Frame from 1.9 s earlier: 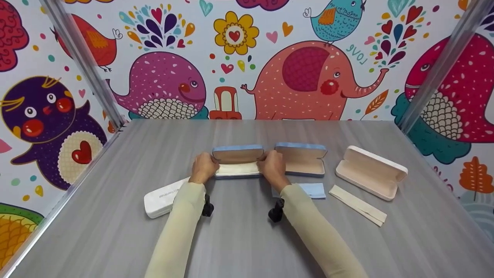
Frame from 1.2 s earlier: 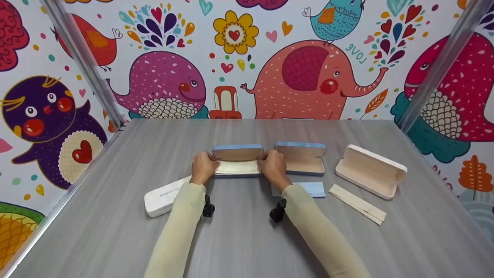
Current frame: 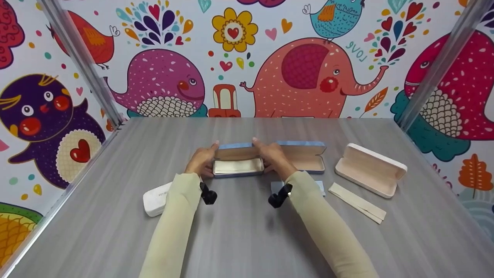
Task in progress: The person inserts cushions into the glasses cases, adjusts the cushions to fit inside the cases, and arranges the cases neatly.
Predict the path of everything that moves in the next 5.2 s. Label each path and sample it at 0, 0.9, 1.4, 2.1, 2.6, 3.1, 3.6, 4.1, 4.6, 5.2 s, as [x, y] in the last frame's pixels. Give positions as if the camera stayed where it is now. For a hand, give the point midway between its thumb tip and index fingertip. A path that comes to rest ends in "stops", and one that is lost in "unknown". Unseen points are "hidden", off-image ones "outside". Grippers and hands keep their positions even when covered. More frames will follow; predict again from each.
left hand: [213, 152] [214, 157] [218, 161] [219, 166] [218, 171] [215, 170] [215, 167] [216, 158] [235, 158] [261, 167]
right hand: [260, 148] [258, 154] [259, 156] [259, 160] [260, 162] [260, 165] [261, 165] [267, 158] [287, 161] [313, 166]

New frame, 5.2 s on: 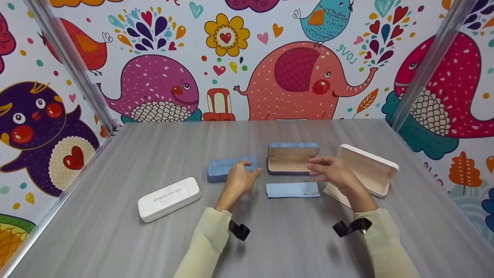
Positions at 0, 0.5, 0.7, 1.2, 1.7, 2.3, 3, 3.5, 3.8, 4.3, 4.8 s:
folded light blue cloth: [293, 190] [293, 190] [293, 190] [292, 189] [291, 190] [289, 181] [293, 181] [292, 177] [296, 172] [295, 164] [294, 162]
left hand: [256, 169] [263, 181] [266, 184] [268, 190] [266, 193] [266, 184] [271, 180] [270, 177] [273, 171] [273, 164] [273, 163]
right hand: [307, 167] [313, 174] [315, 177] [313, 182] [309, 186] [309, 181] [310, 176] [312, 175] [316, 169] [316, 163] [315, 160]

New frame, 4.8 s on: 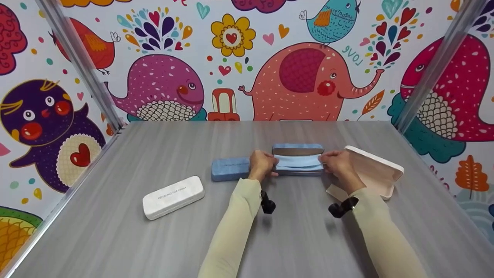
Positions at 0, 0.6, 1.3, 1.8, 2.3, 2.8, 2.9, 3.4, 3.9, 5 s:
left hand: [277, 164] [275, 164] [274, 163] [268, 155] [269, 145] [279, 146] [279, 147] [278, 152] [278, 152] [277, 159]
right hand: [319, 162] [319, 162] [319, 165] [320, 164] [329, 148] [325, 146] [322, 147] [320, 151] [316, 153] [314, 161]

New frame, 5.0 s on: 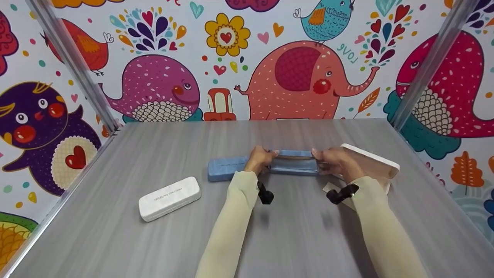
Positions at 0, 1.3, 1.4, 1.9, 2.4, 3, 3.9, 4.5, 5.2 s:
folded cream cloth: [346, 201] [346, 201] [346, 201] [346, 201] [346, 201] [346, 201] [346, 201] [346, 201] [359, 201]
left hand: [274, 158] [272, 160] [272, 160] [273, 161] [273, 165] [274, 162] [300, 161] [321, 179] [330, 188]
right hand: [310, 159] [313, 162] [314, 163] [314, 163] [312, 165] [314, 165] [339, 177] [360, 192] [370, 206]

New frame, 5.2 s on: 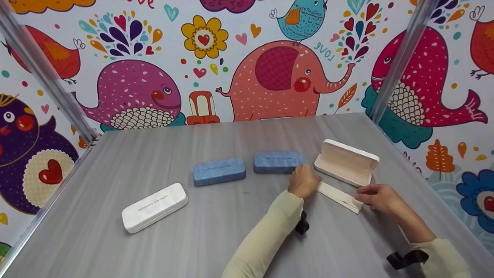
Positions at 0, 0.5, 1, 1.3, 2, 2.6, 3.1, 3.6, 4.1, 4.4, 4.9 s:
folded cream cloth: [338, 197] [338, 197] [338, 198] [337, 195] [340, 181] [344, 172] [345, 170] [343, 171] [343, 173] stops
left hand: [316, 183] [315, 187] [314, 188] [316, 184] [318, 174] [321, 164] [321, 161] [320, 159] [318, 158] [321, 149] [330, 143]
right hand: [355, 198] [354, 204] [355, 208] [355, 206] [356, 189] [360, 178] [365, 177] [362, 178] [361, 180] [375, 176] [381, 162]

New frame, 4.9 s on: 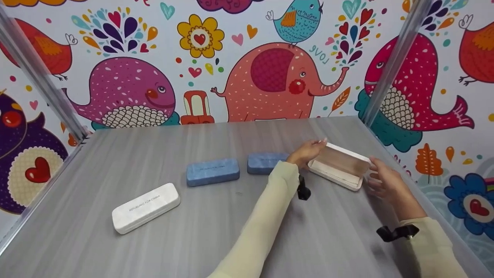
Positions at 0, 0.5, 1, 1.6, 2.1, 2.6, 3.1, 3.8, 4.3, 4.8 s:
left hand: [323, 144] [322, 147] [322, 149] [320, 153] [318, 156] [316, 158] [316, 159] [315, 163] stops
right hand: [372, 165] [370, 168] [365, 170] [364, 172] [360, 173] [360, 174] [361, 175] stops

